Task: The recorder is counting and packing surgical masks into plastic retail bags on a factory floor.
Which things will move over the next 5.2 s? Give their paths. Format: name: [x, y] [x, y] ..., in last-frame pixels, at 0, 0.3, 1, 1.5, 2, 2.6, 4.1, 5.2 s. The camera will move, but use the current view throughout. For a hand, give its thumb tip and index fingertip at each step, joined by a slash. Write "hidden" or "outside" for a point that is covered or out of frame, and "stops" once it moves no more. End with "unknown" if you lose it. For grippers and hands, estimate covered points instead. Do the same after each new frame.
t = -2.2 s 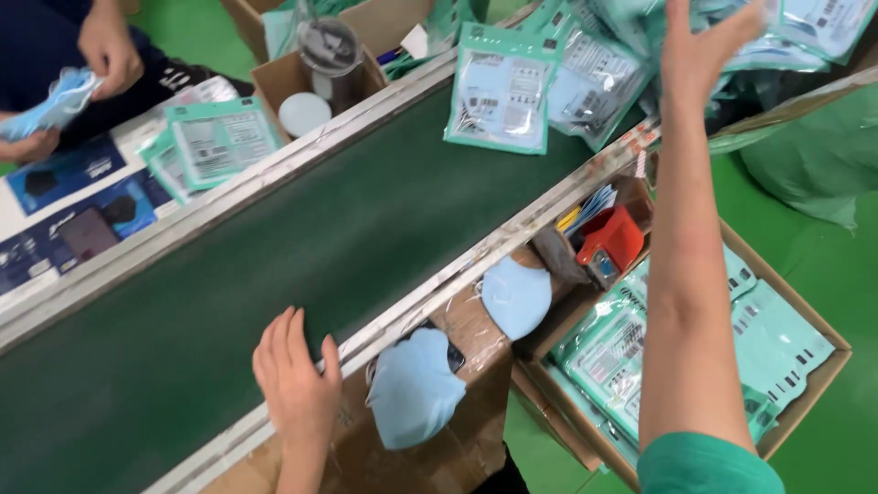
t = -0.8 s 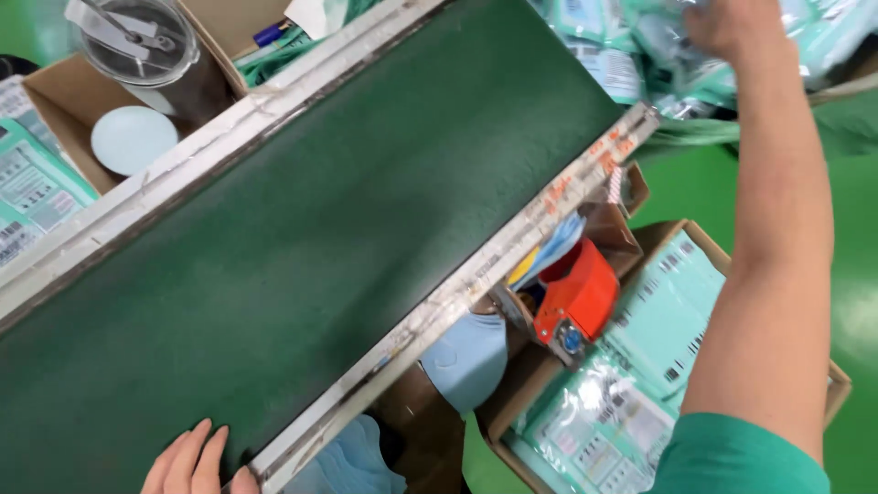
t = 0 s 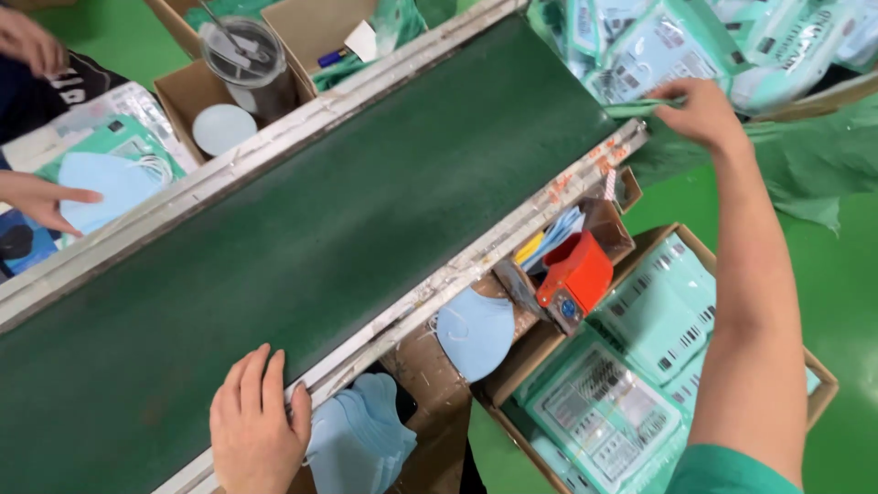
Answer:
bunch of light blue masks: hidden hidden outside outside outside [174, 398] outside outside
left hand: [296, 381]/[276, 350] [295, 386]/[272, 353] [288, 382]/[277, 361] outside outside outside outside outside
right hand: [656, 108]/[658, 98] [644, 96]/[654, 90] [545, 215]/[531, 206] outside/[9, 329] outside [194, 414]/[200, 374] outside outside/[229, 478]

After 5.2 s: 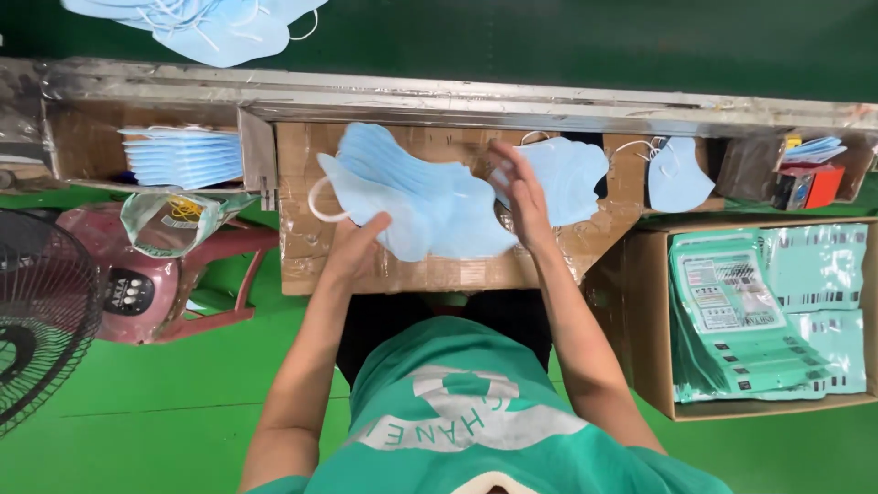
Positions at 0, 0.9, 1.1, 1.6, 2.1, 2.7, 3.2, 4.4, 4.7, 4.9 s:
bunch of light blue masks: [402, 192] [410, 196] [438, 218] [432, 219] [466, 209] [483, 194] [549, 198] [531, 176] stops
bunch of light blue masks: [219, 25] [219, 25] [219, 25] [219, 25] [219, 25] [219, 25] [219, 25] [364, 138] [383, 223] [385, 207]
single light blue mask: [473, 224] [561, 167] [549, 178] [549, 178] [549, 178] [549, 178] hidden hidden hidden hidden
left hand: [388, 216]/[391, 199] [386, 216]/[394, 199] [412, 236]/[421, 212] [431, 244]/[409, 185] [454, 217]/[445, 173] [452, 221]/[436, 191] [500, 233]/[493, 196] [353, 157]/[327, 124] [378, 241]/[347, 198] [385, 232]/[359, 201]
right hand: [515, 186]/[489, 150] [557, 194]/[563, 183] [497, 216]/[490, 207] [441, 250]/[456, 190] [468, 225]/[489, 188] [482, 222]/[515, 179] [548, 197]/[569, 170] [404, 192]/[394, 144] [437, 240]/[465, 158] [411, 259]/[435, 177]

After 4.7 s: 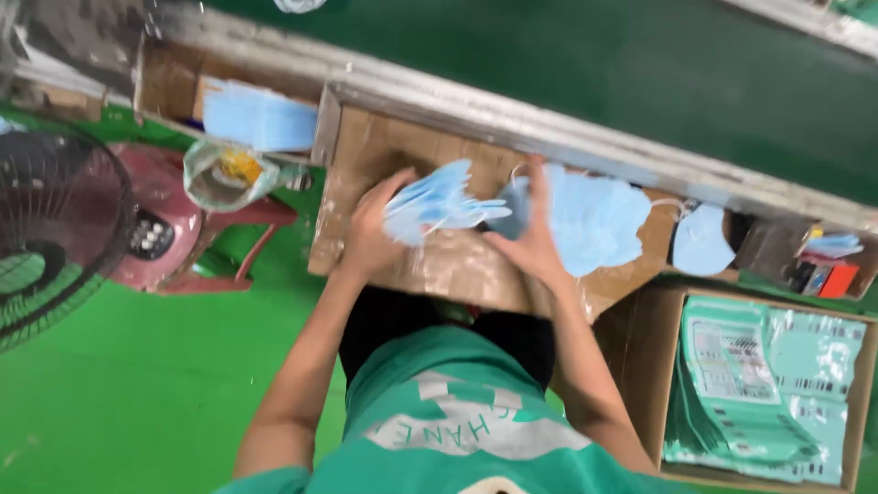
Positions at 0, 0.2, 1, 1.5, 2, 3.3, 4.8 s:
bunch of light blue masks: [436, 203] [433, 193] [437, 219] [439, 213] [535, 183] [529, 196] [529, 196]
stack of empty teal retail bags: [734, 377] [734, 377] [734, 377] [734, 377] [734, 377] [727, 359] [402, 281]
left hand: [425, 220]/[409, 171] [424, 217]/[408, 181] [439, 251]/[410, 178] [434, 233]/[411, 181] [521, 223]/[528, 183] [570, 228]/[579, 202] [391, 306]/[388, 284]
right hand: [478, 234]/[526, 162] [443, 249]/[488, 175] [443, 251]/[468, 182] [448, 240]/[469, 188] [539, 210]/[578, 181] [776, 370]/[793, 371] [438, 289]/[434, 272]

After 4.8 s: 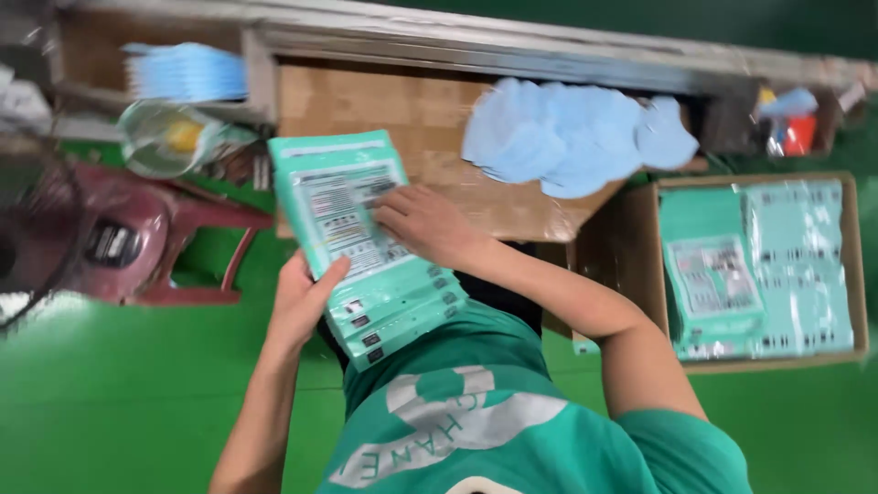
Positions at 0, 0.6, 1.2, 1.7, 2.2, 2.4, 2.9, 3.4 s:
stack of empty teal retail bags: [359, 240] [299, 271] [327, 146] [338, 137] [338, 137] [338, 137] [338, 137] hidden
left hand: [343, 261]/[340, 242] [240, 298]/[243, 274] [291, 137]/[294, 126] [276, 147]/[243, 122] [489, 302]/[489, 257] [553, 342]/[556, 297] [428, 411]/[425, 370] [666, 352]/[662, 330]
right hand: [387, 235]/[377, 217] [79, 73]/[43, 61] [367, 107]/[366, 98] [386, 170]/[384, 160] [577, 333]/[571, 330] [600, 389]/[591, 389] [593, 437]/[588, 435] [746, 418]/[745, 407]

